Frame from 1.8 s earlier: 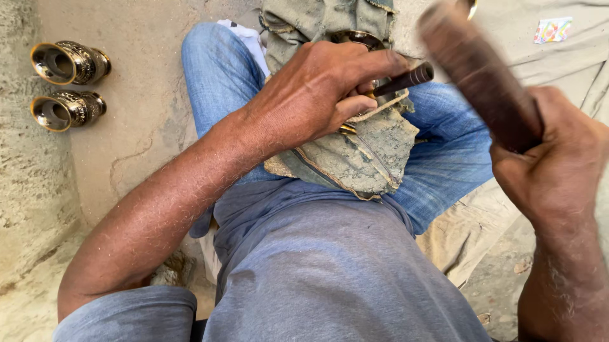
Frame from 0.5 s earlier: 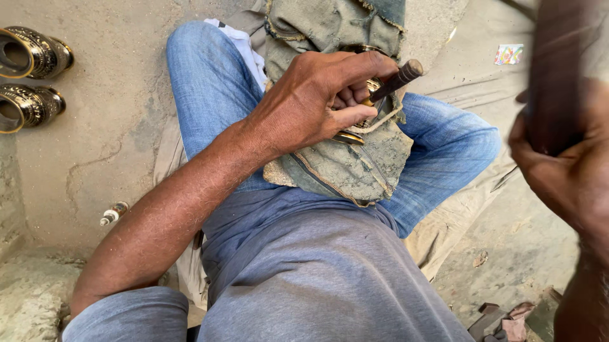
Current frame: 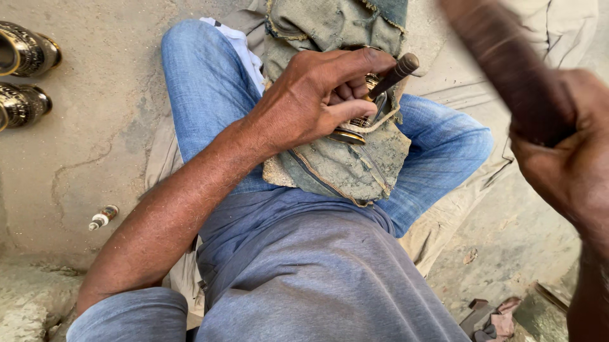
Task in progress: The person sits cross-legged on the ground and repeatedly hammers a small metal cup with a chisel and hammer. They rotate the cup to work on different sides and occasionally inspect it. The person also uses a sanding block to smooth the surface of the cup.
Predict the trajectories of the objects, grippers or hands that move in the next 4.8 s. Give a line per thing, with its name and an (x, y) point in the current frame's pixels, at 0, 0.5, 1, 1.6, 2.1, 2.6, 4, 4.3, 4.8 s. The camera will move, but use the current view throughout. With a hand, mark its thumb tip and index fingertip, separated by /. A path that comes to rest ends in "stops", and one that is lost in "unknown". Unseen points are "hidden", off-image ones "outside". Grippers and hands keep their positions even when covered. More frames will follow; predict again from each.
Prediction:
dark metal chisel: (391, 78) (386, 80) (381, 78) (374, 72) (363, 83) (306, 63) (334, 118) (344, 121) (381, 108)
wooden mallet stick: (514, 71) (527, 64) (517, 49) (490, 40) (463, 62) (497, 107) (418, 199) (418, 199) (405, 175)
shiny metal cup: (362, 100) (362, 100) (362, 100) (362, 100) (362, 100) (362, 100) (346, 95) (348, 95) (357, 82)
beige rope: (373, 126) (373, 126) (373, 126) (373, 126) (373, 126) (373, 126) (357, 129) (372, 145) (384, 148)
left hand: (373, 113)/(392, 60) (369, 113)/(387, 60) (366, 112)/(380, 60) (363, 111)/(370, 59) (359, 113)/(358, 75) (323, 103)/(317, 64) (317, 133)/(332, 109) (321, 133)/(341, 111) (363, 129)/(381, 103)
right hand: (515, 119)/(517, 106) (526, 107)/(523, 96) (530, 101)/(524, 87) (527, 94)/(526, 73) (527, 89)/(530, 64) (450, 153)/(468, 121) (389, 139)/(378, 114) (396, 158)/(397, 147) (373, 191)/(400, 143)

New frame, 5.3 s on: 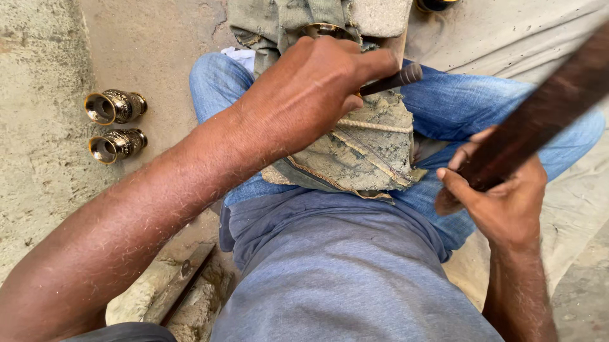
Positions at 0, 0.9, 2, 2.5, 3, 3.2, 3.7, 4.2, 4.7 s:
dark metal chisel: (390, 81) (394, 81) (390, 75) hidden hidden hidden hidden outside (446, 142)
wooden mallet stick: (533, 119) (517, 112) (503, 105) (442, 156) (446, 166) (451, 174) (394, 130) stops
gray sanding block: (212, 201) (212, 201) (212, 201) (212, 201) (216, 205) (218, 207) (151, 80) outside outside
left hand: (364, 104)/(391, 61) (364, 90)/(389, 67) (362, 83)/(378, 56) (189, 134)/(182, 122) (223, 210)/(234, 175) (224, 204)/(240, 172) (200, 118)/(142, 51) (465, 125)/outside outside
right hand: (448, 166)/(479, 144) (458, 168)/(472, 144) (493, 143)/(512, 121) (448, 185)/(461, 133) (439, 190)/(458, 132) (439, 194)/(465, 139) (554, 122)/outside (479, 137)/(461, 112) (448, 140)/(455, 86)

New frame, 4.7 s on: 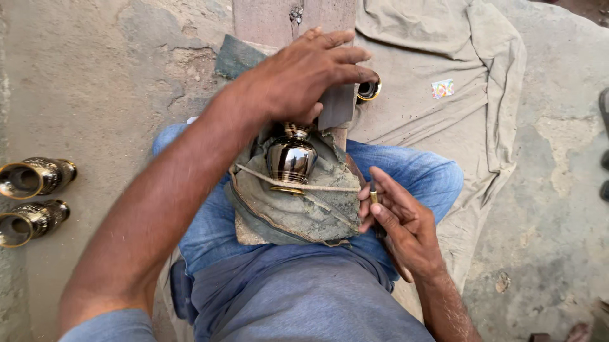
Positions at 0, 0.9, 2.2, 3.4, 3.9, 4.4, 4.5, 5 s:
dark metal chisel: (376, 211) (380, 121) hidden hidden hidden hidden (356, 217) (356, 265)
gray sanding block: (338, 105) (322, 79) (310, 76) (318, 82) (305, 78) (187, 133) (142, 189) hidden
left hand: (315, 105)/(376, 80) (330, 113)/(333, 30) (320, 102)/(322, 34) (329, 108)/(330, 46) (330, 111)/(346, 28) (191, 151)/(167, 100) (165, 190)/(145, 168) (161, 270)/(162, 264)
right hand: (377, 210)/(375, 174) (363, 114)/(360, 96) (346, 99)/(334, 83) (349, 104)/(333, 90) (339, 102)/(331, 92) (371, 203)/(367, 196) (336, 212)/(339, 202) (374, 239)/(348, 237)

